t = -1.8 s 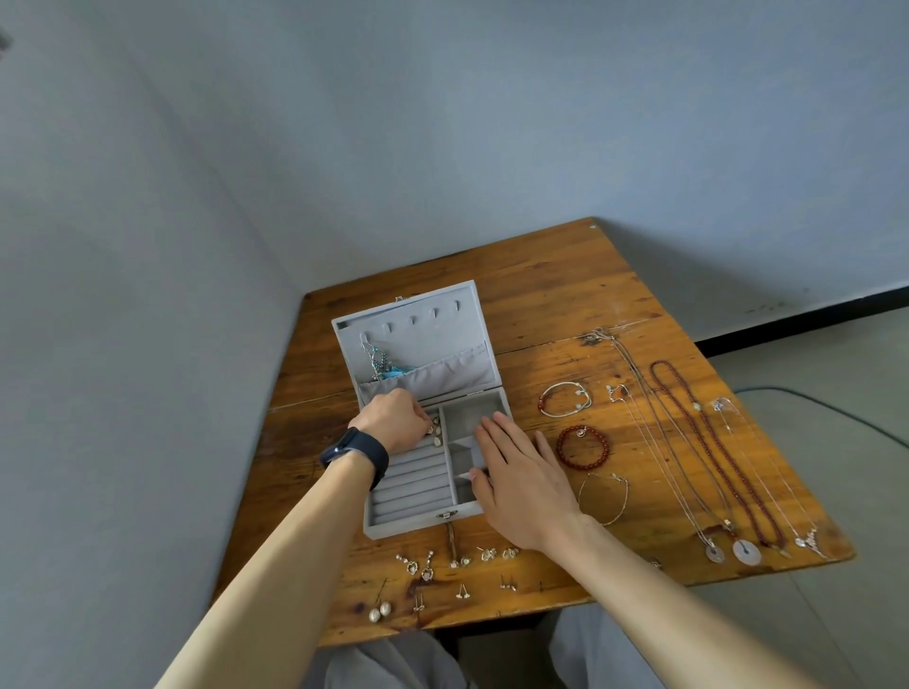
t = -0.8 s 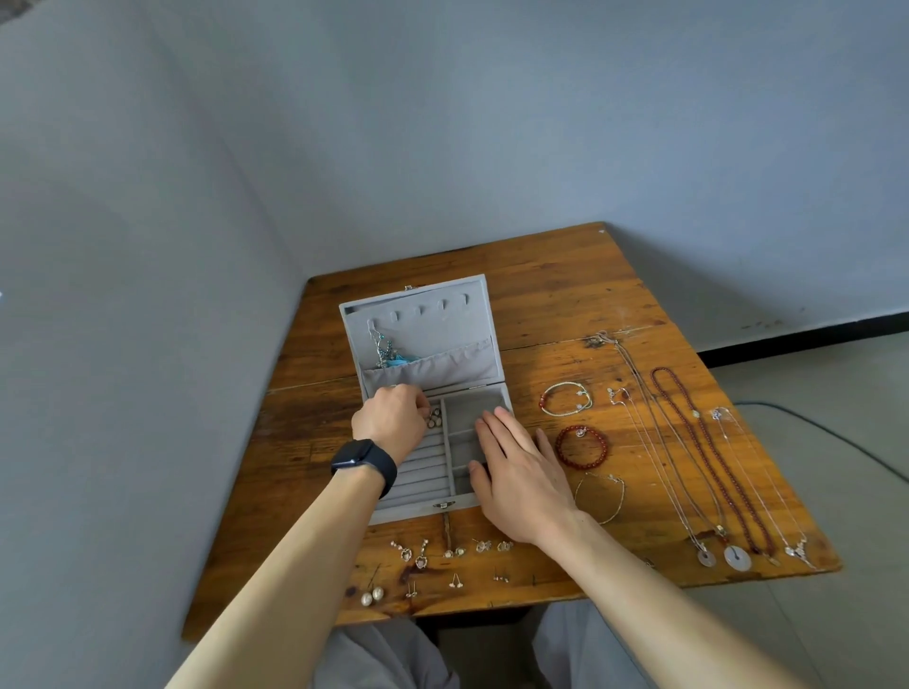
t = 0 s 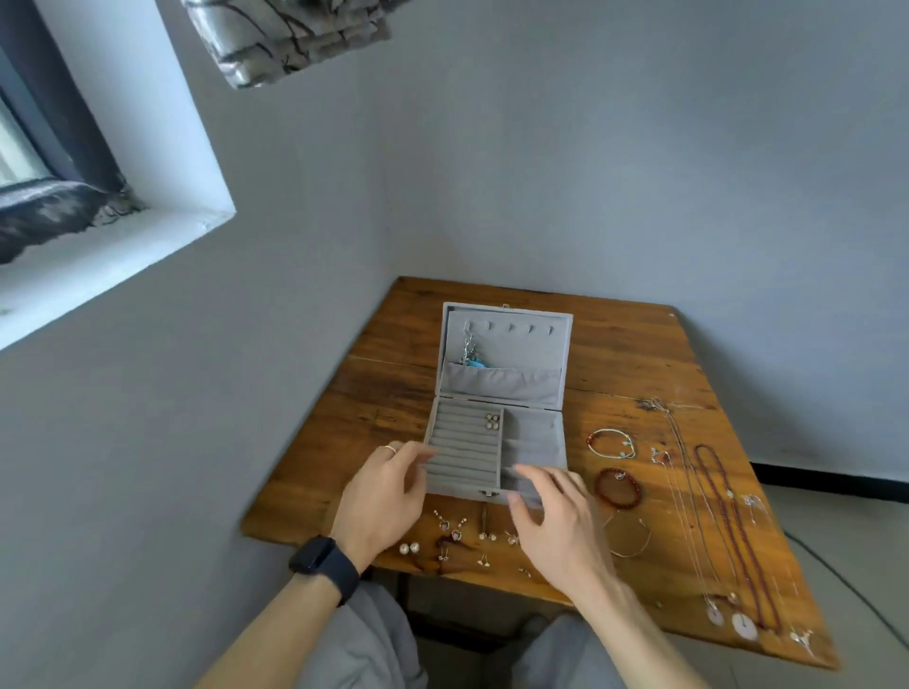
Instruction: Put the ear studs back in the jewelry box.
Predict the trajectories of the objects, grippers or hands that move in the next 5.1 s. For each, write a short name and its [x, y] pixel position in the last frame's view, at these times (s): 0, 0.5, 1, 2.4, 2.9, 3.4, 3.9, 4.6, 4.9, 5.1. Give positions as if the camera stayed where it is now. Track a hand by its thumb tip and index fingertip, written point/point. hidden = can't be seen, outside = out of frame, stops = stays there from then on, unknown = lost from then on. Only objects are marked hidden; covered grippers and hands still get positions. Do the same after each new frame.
silver ring drop earring: [443, 523] [438, 530] [433, 527] [366, 482] [368, 483] [368, 479] [434, 435] [444, 421] stops
silver ring drop earring: [457, 531] [453, 540] [451, 514] [451, 424] stops
left hand: [423, 468]/[436, 446] [432, 512]/[432, 498] [429, 506]/[430, 502] [360, 472]/[363, 474] [360, 473]/[363, 475] [364, 473]/[366, 473] [435, 424]/[435, 425] [444, 405]/[443, 409] stops
right hand: [512, 495]/[515, 468] [456, 523]/[463, 506] [461, 506]/[459, 499] [460, 407]/[455, 410] [450, 403]/[449, 405] [506, 461]/[511, 441] [509, 463]/[512, 440] stops

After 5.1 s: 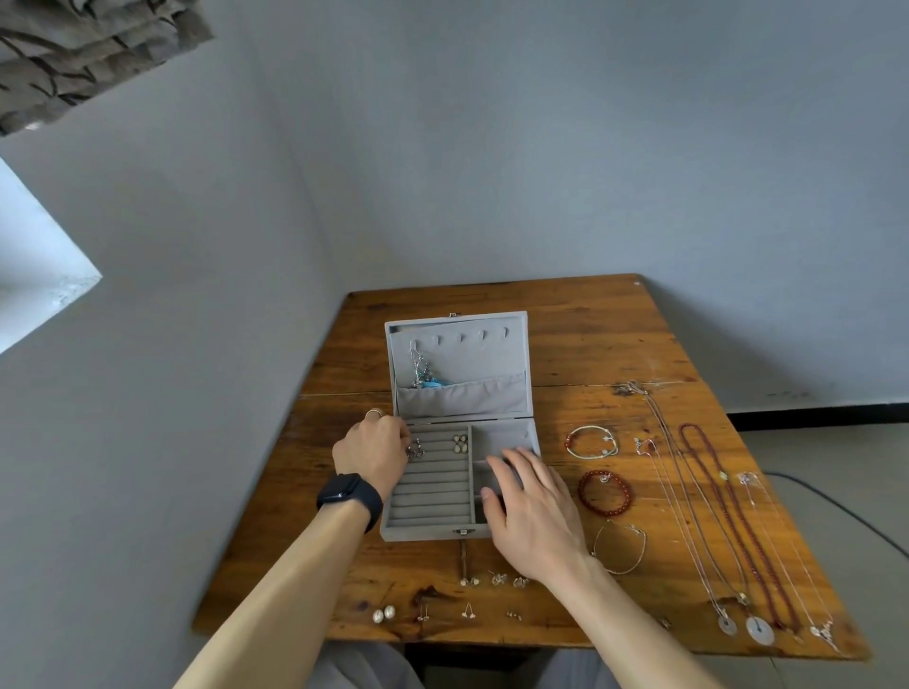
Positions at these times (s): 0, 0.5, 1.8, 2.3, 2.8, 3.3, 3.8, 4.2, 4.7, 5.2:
small pearl stud: [463, 581] [463, 581] [463, 581] [463, 581] [463, 581] [468, 579] [397, 535] [333, 523] stops
small pearl stud: [476, 581] [476, 581] [476, 581] [476, 581] [476, 581] [479, 580] [471, 542] [477, 480] [465, 468] [465, 464]
left hand: [404, 430]/[406, 432] [402, 441]/[414, 433] [402, 433]/[392, 430] [405, 428]/[397, 429] [400, 499]/[406, 484] [467, 568]/[472, 548] [392, 538]/[395, 528] [329, 527]/[330, 515] [329, 524]/[330, 519] [327, 527]/[330, 523]
right hand: [490, 488]/[492, 456] [489, 486]/[492, 454] [493, 490]/[493, 463] [495, 490]/[495, 457] [519, 516]/[517, 488] [481, 590]/[480, 567] [475, 557]/[469, 552] [479, 487]/[473, 486] [461, 468]/[457, 467] [464, 458]/[459, 455]

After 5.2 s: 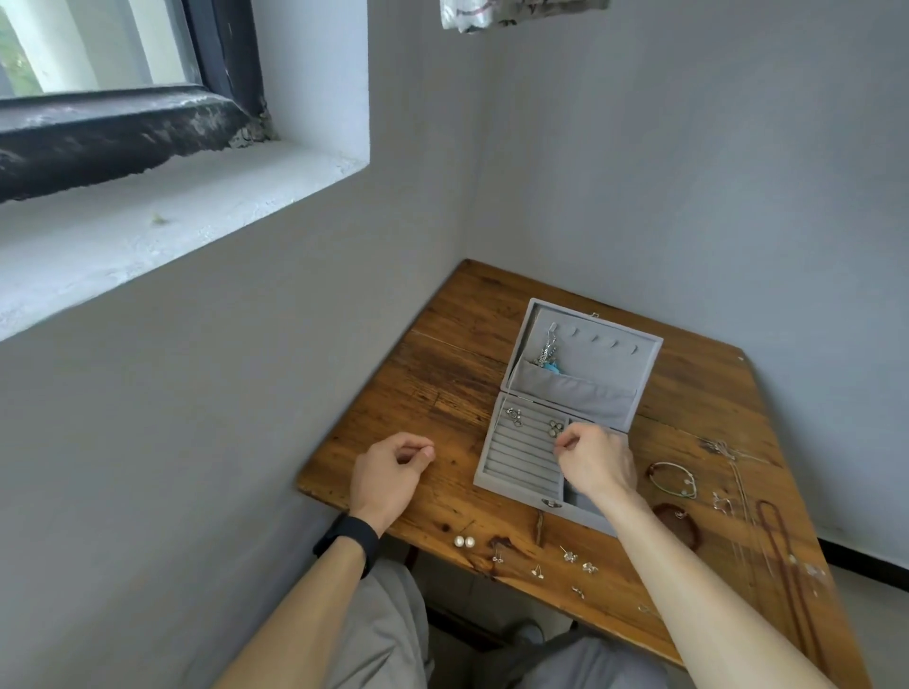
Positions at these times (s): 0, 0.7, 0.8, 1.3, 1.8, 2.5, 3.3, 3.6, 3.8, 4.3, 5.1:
small pearl stud: [432, 449] [524, 438] [537, 444] [552, 448] stops
flower ear stud: [570, 555] [570, 555] [570, 555] [570, 555] [570, 555] [570, 555] [567, 550] [518, 483] [443, 444] [436, 450] [433, 451]
flower ear stud: [589, 568] [589, 568] hidden hidden hidden hidden [587, 569] [598, 544] [582, 512] [541, 446] [529, 449]
left hand: [430, 448]/[433, 446] [525, 437]/[526, 435] [538, 442]/[538, 441] [557, 449]/[559, 449] [556, 444]/[554, 439] [539, 451]/[551, 441] [576, 540]/[578, 528] [519, 487]/[523, 480] [444, 447]/[445, 442] [435, 448]/[435, 447] [434, 454]/[432, 453]
right hand: [560, 444]/[555, 439] [594, 490]/[593, 463] [597, 489]/[592, 465] [599, 491]/[593, 470] [602, 490]/[594, 469] [591, 490]/[597, 462] [589, 582]/[593, 566] [603, 556]/[601, 545] [585, 519]/[583, 506] [542, 443]/[535, 437] [535, 440]/[525, 446]

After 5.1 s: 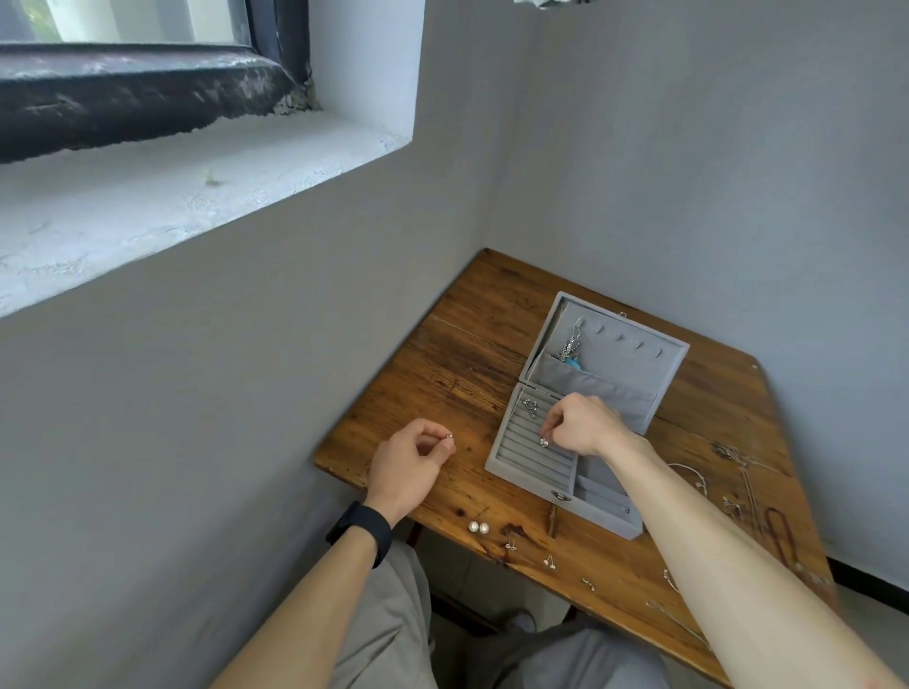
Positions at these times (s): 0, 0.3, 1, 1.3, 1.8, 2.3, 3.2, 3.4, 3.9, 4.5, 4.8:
flower ear stud: [450, 436] [450, 437] [450, 438] [450, 437] [449, 437] [501, 415] [541, 430] stops
left hand: [452, 440]/[450, 438] [452, 441]/[451, 439] [453, 442]/[451, 440] [453, 441]/[451, 439] [453, 441]/[451, 438] [503, 417]/[504, 413] [546, 426]/[543, 419] [547, 428]/[542, 422] [546, 429]/[541, 420] [530, 427]/[537, 420] [486, 477]/[496, 459]
right hand: [552, 432]/[540, 438] [550, 435]/[541, 438] [556, 423]/[546, 428] [556, 426]/[549, 415] [541, 431]/[544, 421] [599, 466]/[597, 452] [589, 481]/[590, 473] [594, 480]/[593, 469] [597, 482]/[604, 464] [596, 484]/[598, 463] [566, 498]/[578, 467]

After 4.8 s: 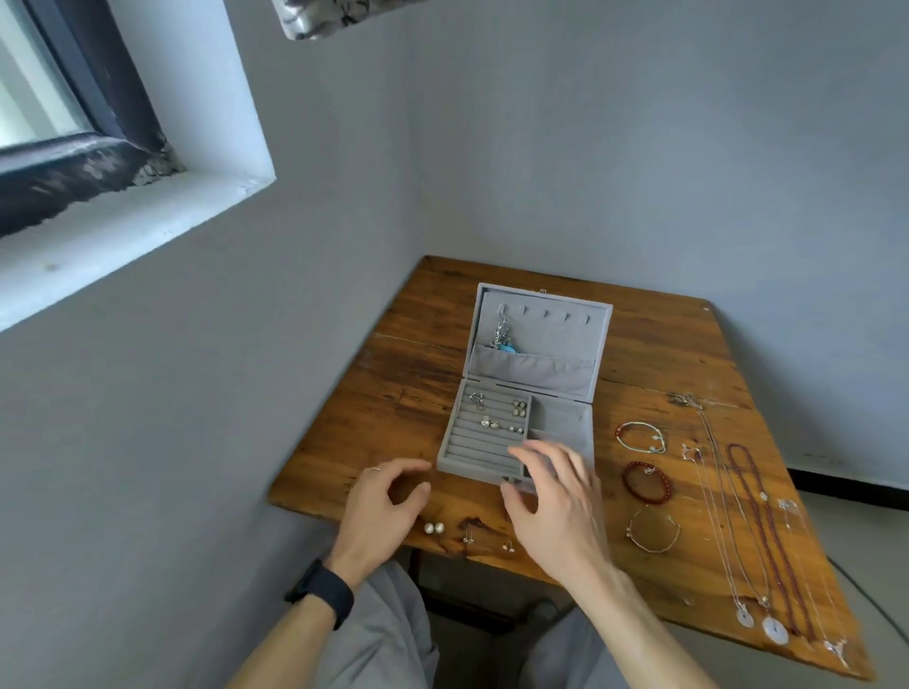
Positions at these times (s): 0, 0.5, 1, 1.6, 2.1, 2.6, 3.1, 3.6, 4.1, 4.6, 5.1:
large pearl stud: [429, 528] [422, 533] [395, 466] [394, 454] [394, 456] [399, 449] [451, 419] [458, 420] stops
large pearl stud: [439, 527] [431, 535] [462, 470] [468, 416] stops
left hand: [426, 484]/[432, 464] [427, 534]/[427, 523] [397, 469]/[399, 464] [389, 456]/[391, 450] [386, 458]/[390, 451] [397, 450]/[395, 445] [450, 412]/[451, 408] [459, 413]/[461, 411] [466, 417]/[472, 413] [459, 421]/[475, 412] [448, 538]/[454, 516]
right hand: [505, 485]/[513, 452] [427, 531]/[426, 514] [463, 478]/[456, 469] [467, 416]/[467, 407] [469, 415]/[462, 409] [505, 429]/[505, 417] [534, 463]/[544, 447] [539, 466]/[547, 450] [539, 463]/[545, 446] [541, 465]/[549, 438] [485, 558]/[488, 533]

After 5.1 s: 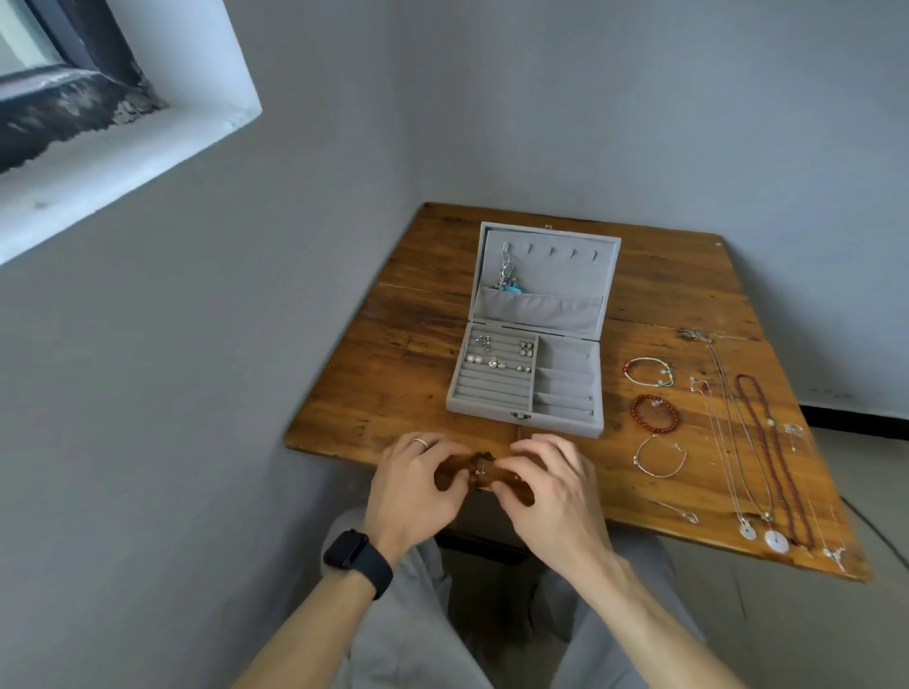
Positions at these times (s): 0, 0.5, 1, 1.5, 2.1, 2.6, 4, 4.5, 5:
tiny thin ear stud: [474, 472] [474, 476] [424, 423] [427, 423] [427, 425] [483, 377] [515, 388] stops
tiny thin ear stud: [481, 472] [481, 477] [533, 395] [525, 382] [522, 377] [520, 390] stops
left hand: [463, 470]/[468, 451] [470, 473]/[474, 466] [421, 427]/[424, 427] [423, 427]/[423, 425] [421, 428]/[422, 426] [480, 379]/[481, 377] [484, 417]/[494, 404] [512, 475]/[512, 464] [511, 473]/[511, 463]
right hand: [499, 488]/[502, 465] [484, 482]/[484, 473] [536, 396]/[532, 397] [525, 381]/[519, 385] [528, 383]/[512, 370] [548, 412]/[558, 390] [558, 434]/[556, 411] [528, 496]/[529, 481] [524, 488]/[523, 480]

